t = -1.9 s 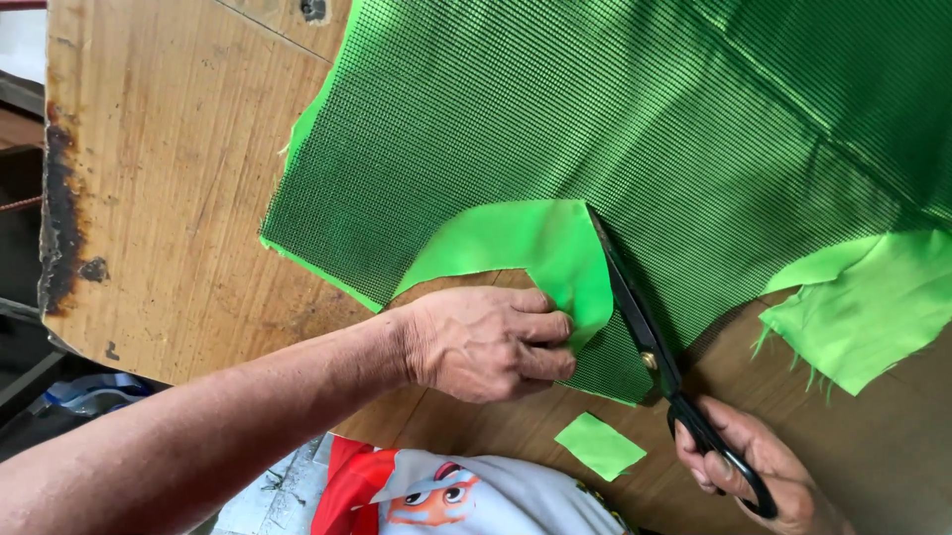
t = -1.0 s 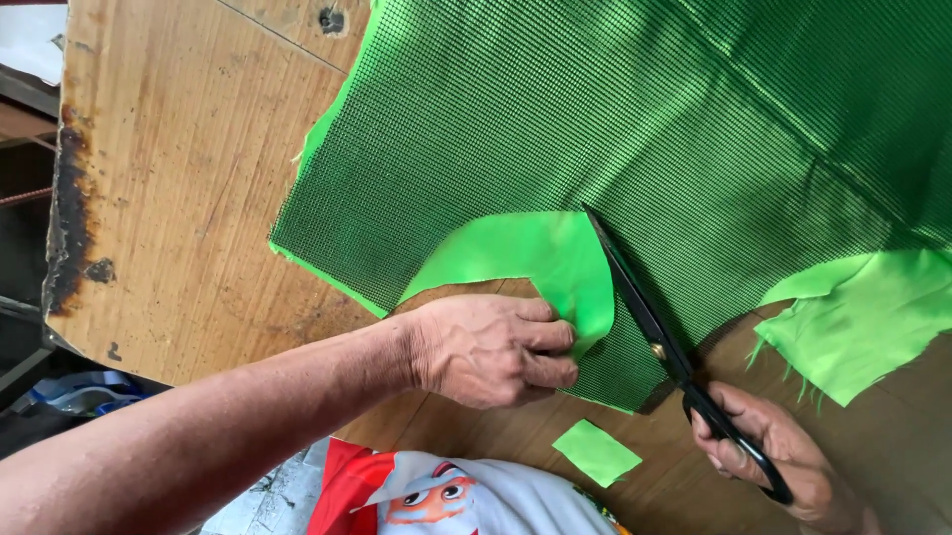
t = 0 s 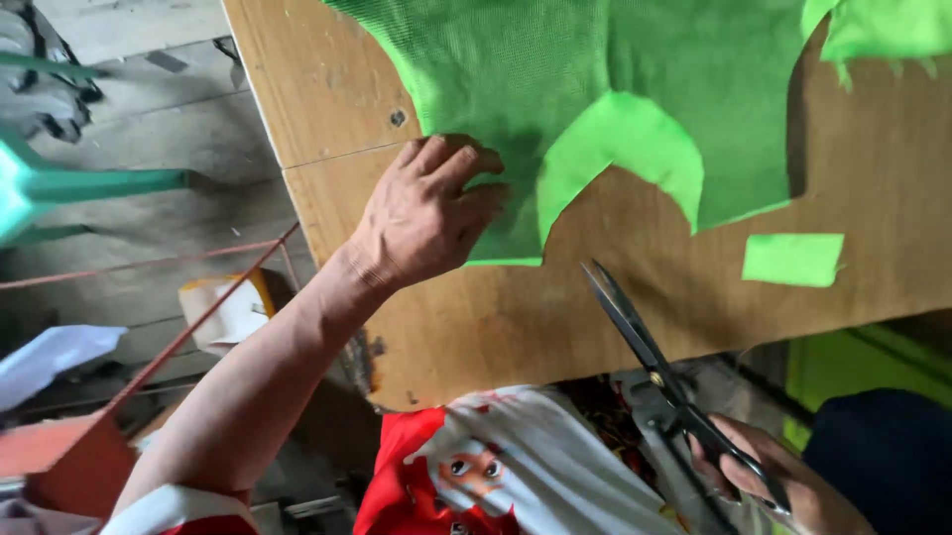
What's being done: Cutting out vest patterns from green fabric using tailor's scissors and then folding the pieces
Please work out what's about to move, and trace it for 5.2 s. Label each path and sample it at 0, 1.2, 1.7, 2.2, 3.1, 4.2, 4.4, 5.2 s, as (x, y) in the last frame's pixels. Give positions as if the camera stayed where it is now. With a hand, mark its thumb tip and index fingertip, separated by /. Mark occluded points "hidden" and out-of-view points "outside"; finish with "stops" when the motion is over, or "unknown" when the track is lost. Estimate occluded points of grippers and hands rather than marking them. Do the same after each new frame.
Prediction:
black-handled tailor's scissors: (666, 380) (570, 359) (543, 352) (523, 347) (502, 329) (437, 305) (426, 301) (421, 247)
green mesh vest panel: (580, 52) (580, 52) (580, 52) (580, 52) (580, 52) outside outside outside
left hand: (496, 196)/(504, 197) (494, 248)/(502, 217) (492, 247)/(502, 217) (492, 250)/(502, 219) (516, 177)/(536, 172) (529, 157)/(568, 124) (532, 154)/(568, 121) (524, 141)/(562, 112)
right hand: (723, 457)/(692, 443) (593, 431)/(575, 433) (541, 423)/(540, 426) (504, 414)/(507, 423) (481, 399)/(496, 413) (387, 340)/(406, 361) (383, 321)/(395, 337) (373, 267)/(382, 297)

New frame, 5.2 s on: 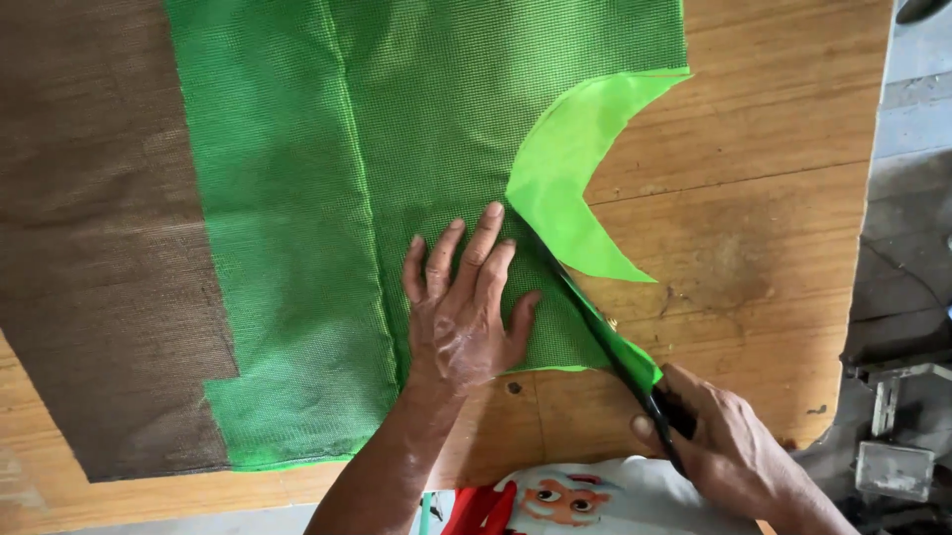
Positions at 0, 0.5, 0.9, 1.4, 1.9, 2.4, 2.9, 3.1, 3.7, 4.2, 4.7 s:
black-handled tailor's scissors: (620, 366) (609, 344) (600, 336) (661, 372) (839, 428) outside outside outside outside outside outside
green mesh vest panel: (379, 186) (382, 184) (376, 186) (370, 196) (374, 213) stops
crescent-shaped green fabric scrap: (547, 190) (547, 190) (547, 190) (628, 162) (716, 186) (716, 186) (809, 192) (821, 212) outside hidden hidden
left hand: (535, 288)/(510, 248) (530, 289)/(507, 251) (530, 287)/(507, 250) (529, 290)/(510, 250) (532, 296)/(512, 252) (549, 289)/(547, 261) (848, 297)/(859, 270) (827, 281)/(849, 263) outside outside (527, 32)/outside
right hand: (638, 426)/(671, 423) (624, 421)/(654, 420) (616, 416)/(650, 420) (674, 419)/(661, 425) outside outside outside outside outside outside outside

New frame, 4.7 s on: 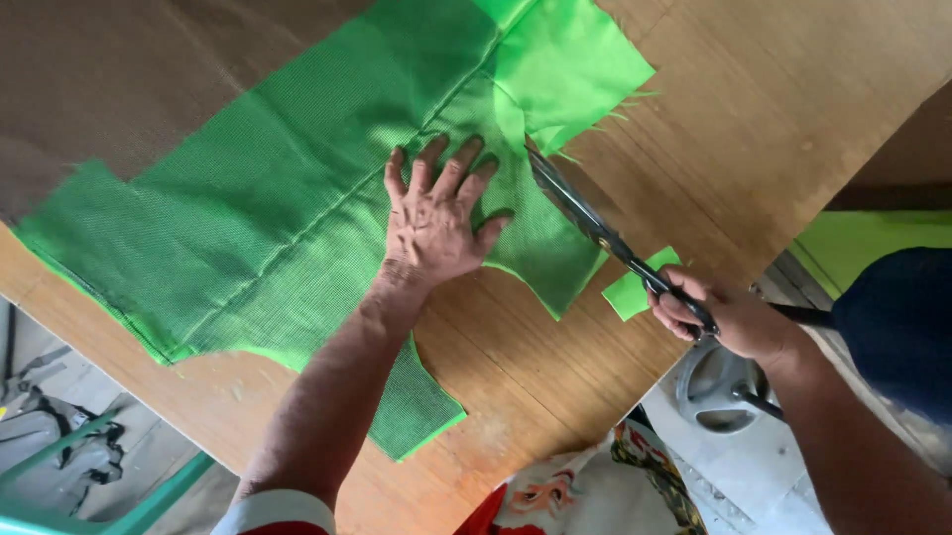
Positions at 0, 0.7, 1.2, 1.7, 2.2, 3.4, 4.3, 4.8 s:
black-handled tailor's scissors: (616, 245) (577, 252) (535, 228) (508, 224) (494, 207) (496, 195) (498, 190) (501, 178)
left hand: (510, 220)/(491, 162) (508, 216)/(493, 163) (479, 196)/(490, 149) (450, 213)/(470, 125) (431, 210)/(447, 113) (469, 206)/(459, 117) (501, 222)/(466, 125) (470, 198)/(464, 121)
right hand: (663, 286)/(669, 317) (592, 317)/(603, 320) (531, 289)/(542, 304) (499, 266)/(498, 288) (482, 239)/(481, 267) (486, 220)/(479, 261) (491, 216)/(479, 250) (503, 202)/(483, 242)

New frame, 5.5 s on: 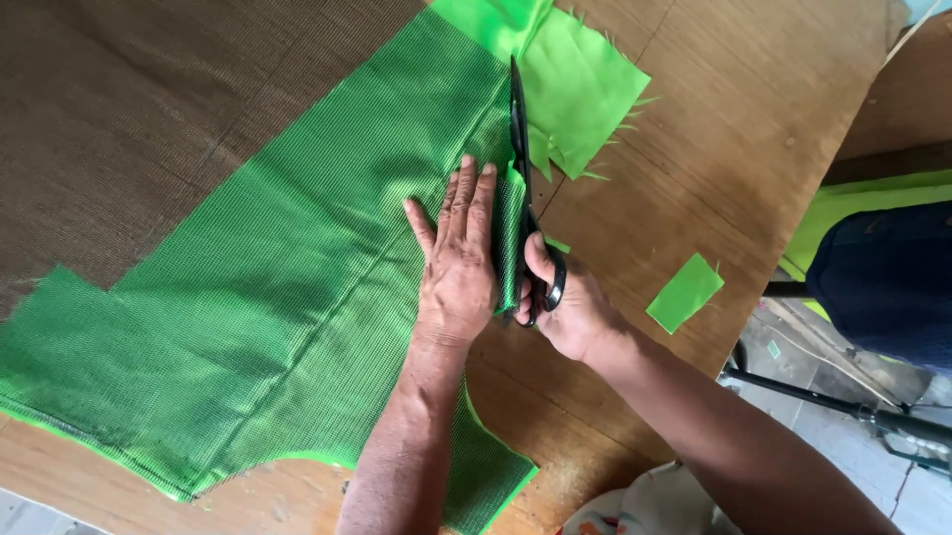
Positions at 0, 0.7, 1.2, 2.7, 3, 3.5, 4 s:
black-handled tailor's scissors: (525, 201) (590, 143) (606, 122) (605, 133) (600, 136) (589, 135) (567, 114)
left hand: (514, 278)/(485, 170) (503, 230)/(501, 184) (506, 231)/(500, 185) (504, 239)/(499, 195) stops
right hand: (532, 234)/(520, 270) (636, 185)/(638, 214) (652, 166)/(689, 162) (667, 178)/(694, 173) (659, 174)/(680, 184) (633, 182)/(665, 178) (616, 166)/(642, 160)

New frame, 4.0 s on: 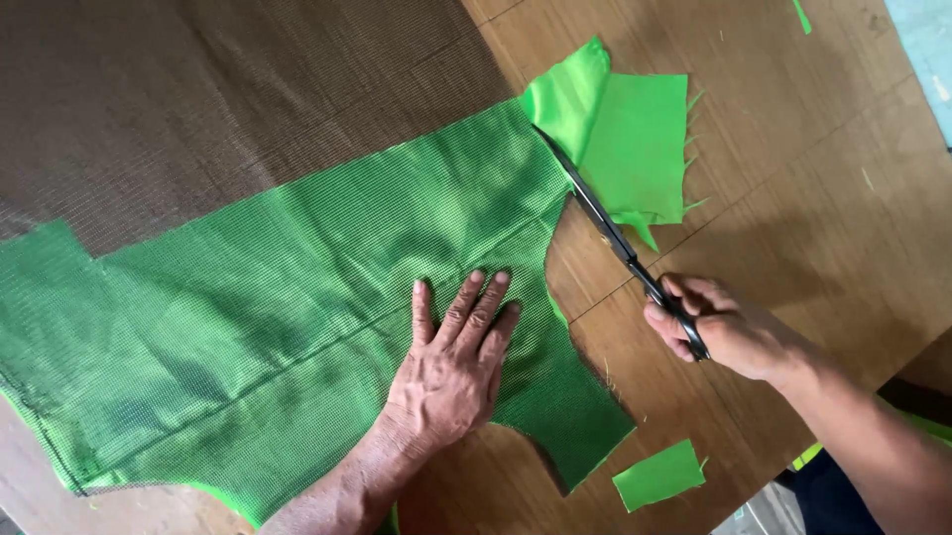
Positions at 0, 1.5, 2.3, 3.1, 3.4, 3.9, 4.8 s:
black-handled tailor's scissors: (620, 247) (872, 385) (900, 271) (793, 262) (795, 276) (792, 310) (782, 307)
green mesh vest panel: (357, 327) (391, 389) stops
large frayed green fabric scrap: (635, 146) outside (895, 154) stops
small rectangular green fabric scrap: (659, 476) (659, 476) outside outside hidden hidden hidden
left hand: (506, 349)/(518, 305) (500, 346)/(517, 300) outside outside outside outside/(460, 533) (758, 530)/(745, 504)
right hand: (648, 319)/(676, 326) (865, 453)/(860, 465) (896, 333)/(897, 346) (798, 323)/(813, 316) (792, 339)/(809, 328) (796, 366)/(811, 373) (804, 345)/(808, 348)

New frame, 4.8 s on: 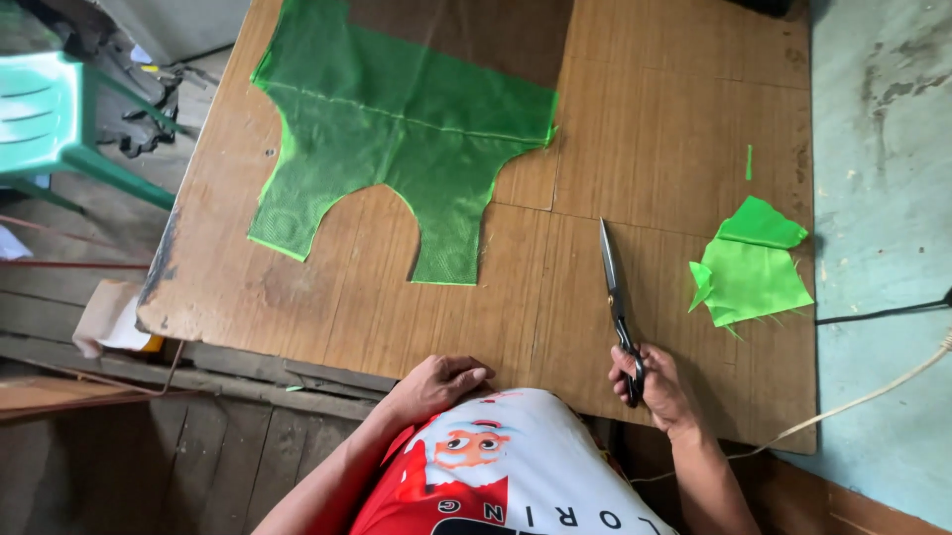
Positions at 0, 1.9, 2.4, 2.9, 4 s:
left hand: (484, 371)/(493, 377) (258, 508)/(266, 506) (304, 488)/(310, 481) outside outside

